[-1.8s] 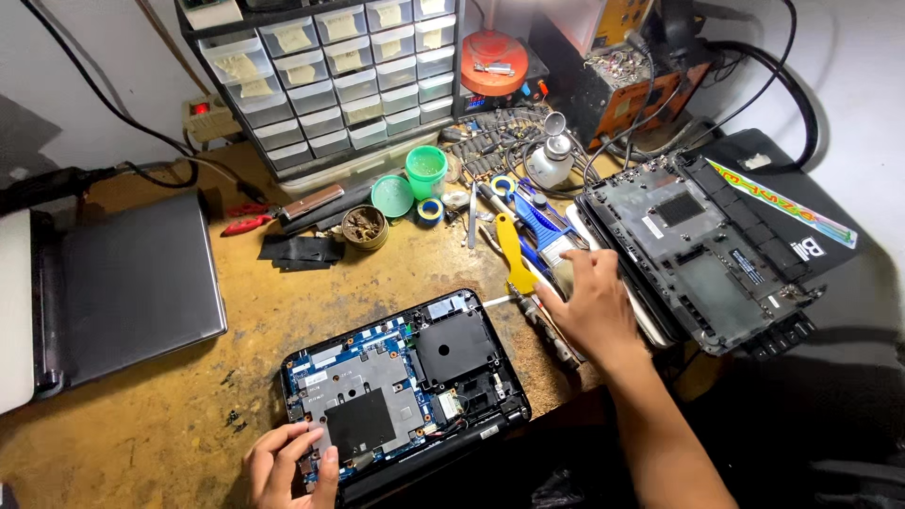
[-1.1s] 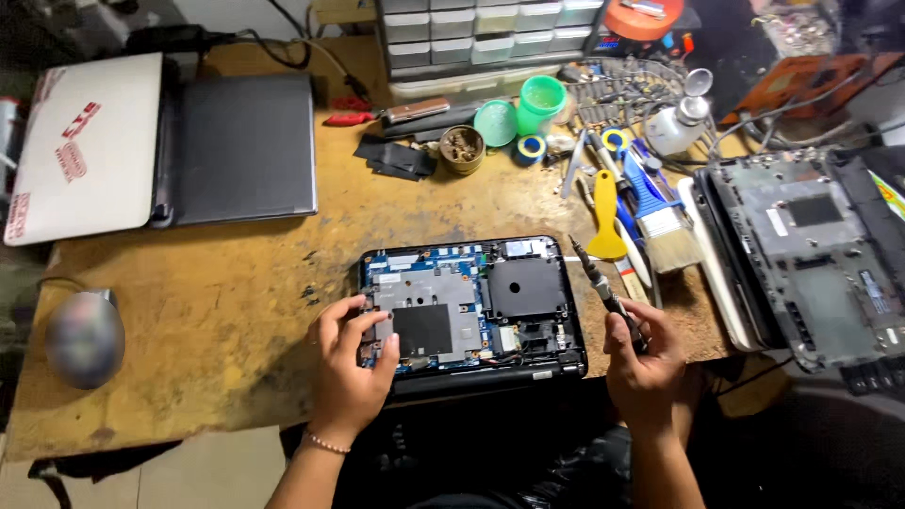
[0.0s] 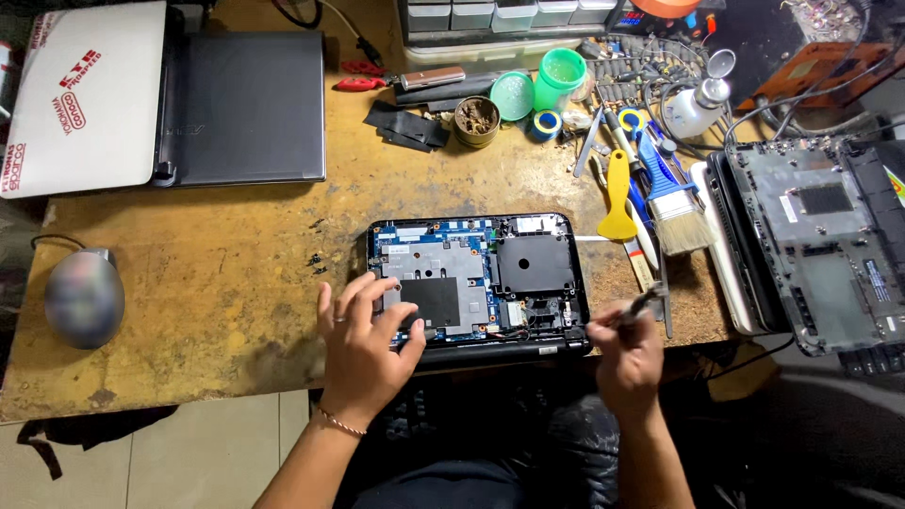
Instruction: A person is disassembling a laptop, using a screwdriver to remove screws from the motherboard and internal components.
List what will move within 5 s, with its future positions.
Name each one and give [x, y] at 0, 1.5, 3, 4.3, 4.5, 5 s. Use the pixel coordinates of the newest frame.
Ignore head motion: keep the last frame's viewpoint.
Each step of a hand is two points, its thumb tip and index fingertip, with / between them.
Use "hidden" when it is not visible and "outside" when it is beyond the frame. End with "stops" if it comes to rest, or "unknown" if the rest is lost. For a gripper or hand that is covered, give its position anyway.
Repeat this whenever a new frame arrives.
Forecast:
black and silver screwdriver: [639, 304] [491, 360] [502, 355] [728, 422] [848, 343] [842, 275]
long black plastic hinge cover strip: [484, 355] hidden [475, 370] [687, 317] [839, 253] [829, 234]
left hand: [416, 323]/[413, 310] [483, 345]/[482, 334] [494, 377]/[494, 334] [648, 349]/[663, 326] [598, 344]/[608, 302] [494, 290]/[484, 253]
right hand: [593, 319]/[598, 316] [511, 367]/[503, 340] [529, 362]/[528, 347] [727, 370]/[754, 411] [835, 314]/[863, 347] [826, 287]/[866, 296]

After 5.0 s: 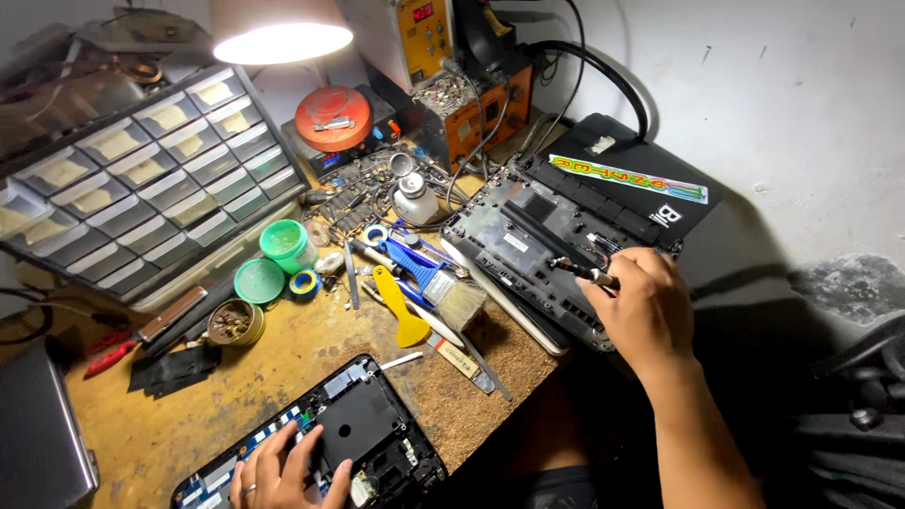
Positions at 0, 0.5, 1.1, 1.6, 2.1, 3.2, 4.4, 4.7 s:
black and silver screwdriver: [585, 271] [408, 409] [405, 383] [474, 336] [646, 216] [440, 450] [423, 471] [420, 474]
black square plate with center hole: [353, 424] [353, 424] [359, 423] [416, 375] [593, 233] [587, 249] stops
left hand: [351, 461]/[322, 431] [323, 473]/[319, 467] [344, 481]/[343, 457] [358, 486]/[347, 449] [353, 461]/[362, 437] outside outside outside
right hand: [585, 285]/[611, 277] [399, 421]/[403, 401] [378, 409]/[391, 402] [446, 358]/[452, 350] [630, 227]/[652, 230] [450, 459]/[470, 439] [432, 478]/[437, 467] [428, 480]/[434, 467]

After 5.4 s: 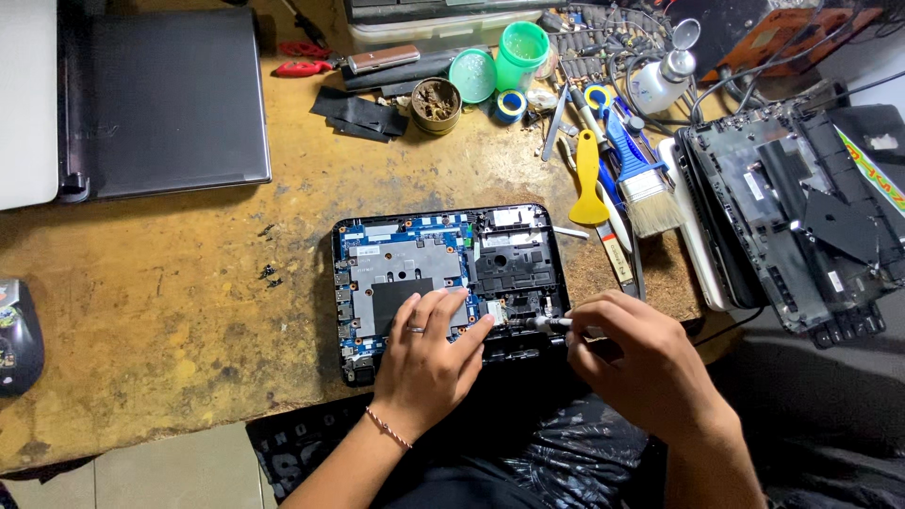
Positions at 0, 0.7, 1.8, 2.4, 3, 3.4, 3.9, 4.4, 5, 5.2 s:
black and silver screwdriver: [563, 324] [535, 325] [544, 320] [589, 332] [647, 294] [595, 271] stops
left hand: [479, 344]/[491, 320] [480, 347]/[493, 321] [479, 348]/[494, 320] [490, 349]/[488, 320] [360, 316]/[358, 302] [274, 316]/[272, 312] [280, 309]/[278, 302] [281, 313]/[275, 304] [288, 325]/[289, 317] [339, 341]/[340, 330]
right hand: [572, 333]/[572, 330] [543, 327]/[538, 313] [563, 339]/[543, 302] [584, 331]/[595, 332] [661, 306]/[675, 302] [605, 293]/[618, 287] [588, 291]/[597, 285] [501, 331]/[506, 304] [574, 309]/[591, 279] [601, 303]/[614, 280]

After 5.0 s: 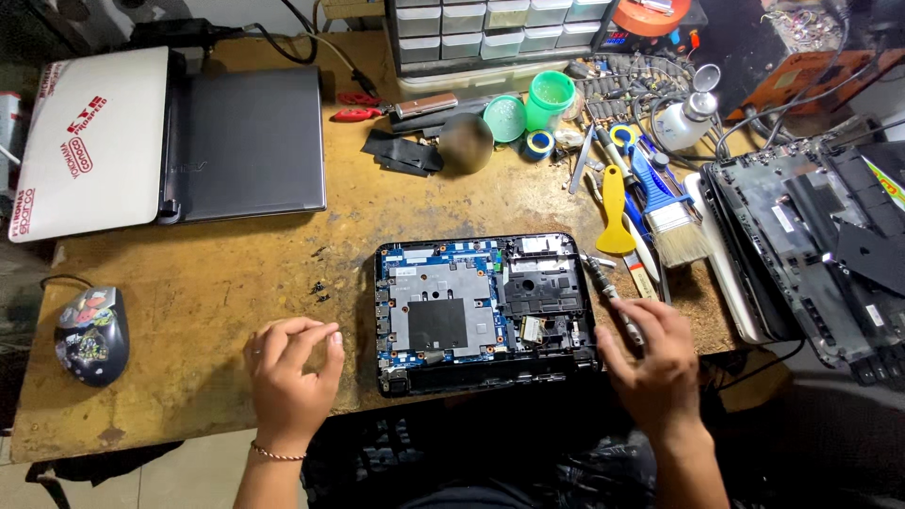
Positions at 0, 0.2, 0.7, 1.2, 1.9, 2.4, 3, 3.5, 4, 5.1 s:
black and silver screwdriver: [615, 301] [617, 302] [646, 273] [526, 339] [512, 342] [476, 337] [455, 345] [457, 344] [453, 339] [463, 334]
left hand: [334, 336]/[335, 329] [378, 352]/[379, 342] [359, 367]/[370, 361] [429, 374]/[429, 350] [421, 372]/[426, 351] [424, 369]/[429, 350] [423, 372]/[426, 355] [424, 372]/[423, 347] [424, 363]/[423, 346] [444, 346]/[443, 336]
right hand: [601, 334]/[618, 305] [630, 330]/[643, 308] [659, 310]/[669, 311] [529, 351]/[545, 346] [509, 353]/[532, 341] [482, 344]/[517, 337] [499, 347]/[474, 348] [469, 344]/[475, 325] [464, 337]/[469, 321] [470, 341]/[493, 332]

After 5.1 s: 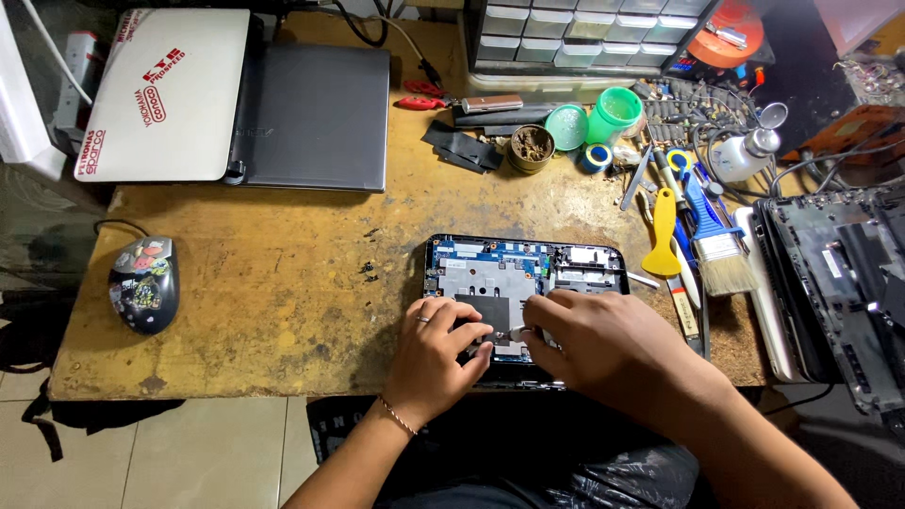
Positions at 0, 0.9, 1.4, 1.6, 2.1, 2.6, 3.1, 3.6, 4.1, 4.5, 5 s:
black and silver screwdriver: [526, 334] [529, 335] [527, 333] [526, 332] [528, 330] [532, 286] [529, 284] [531, 282] [502, 289] [506, 287] [514, 279]
right hand: [525, 341]/[548, 336] [537, 335]/[546, 323] [532, 329]/[536, 323] [532, 331]/[537, 321] [532, 332]/[542, 324] [534, 293]/[552, 275] [533, 288]/[553, 275] [535, 288]/[552, 278] [519, 296]/[524, 291] [551, 291]/[514, 291] [539, 289]/[516, 265]

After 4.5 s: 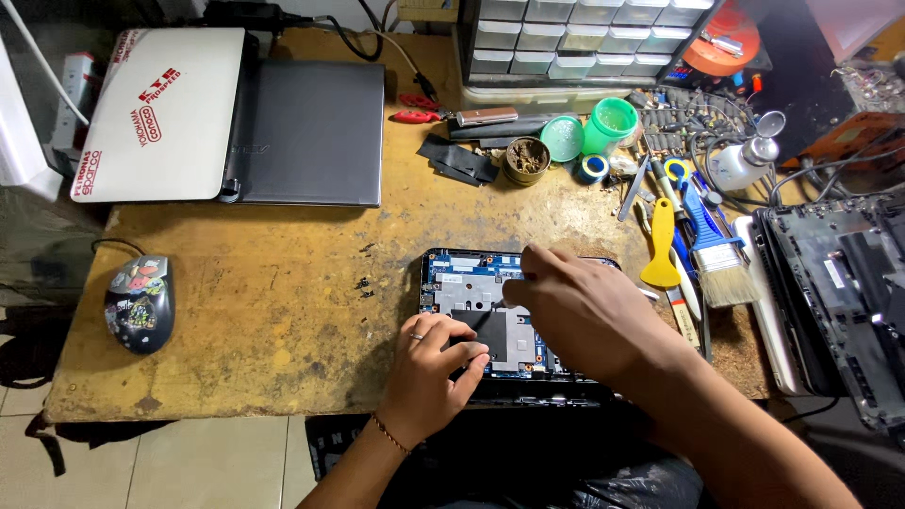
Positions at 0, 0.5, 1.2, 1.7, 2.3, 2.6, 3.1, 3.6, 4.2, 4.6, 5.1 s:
black and silver screwdriver: [502, 304] [509, 297] [509, 297] [514, 299] [526, 298] [532, 309] [524, 300] [508, 297] [475, 301] [450, 312] [445, 312]
left hand: [484, 355]/[483, 354] [482, 354]/[473, 360] [477, 354]/[475, 353] [485, 358]/[488, 358] [461, 342]/[467, 333] [453, 338]/[457, 323] [450, 336]/[458, 334] [481, 356]/[476, 357] [461, 351]/[460, 350] [362, 329]/[361, 323] [365, 323]/[364, 316]
right hand: [548, 308]/[510, 308] [535, 307]/[512, 282] [514, 291]/[524, 280] [520, 305]/[529, 288] [533, 302]/[544, 291] [547, 315]/[550, 301] [535, 304]/[541, 298] [513, 303]/[524, 287] [486, 303]/[489, 293] [466, 293]/[475, 287] [457, 297]/[460, 300]

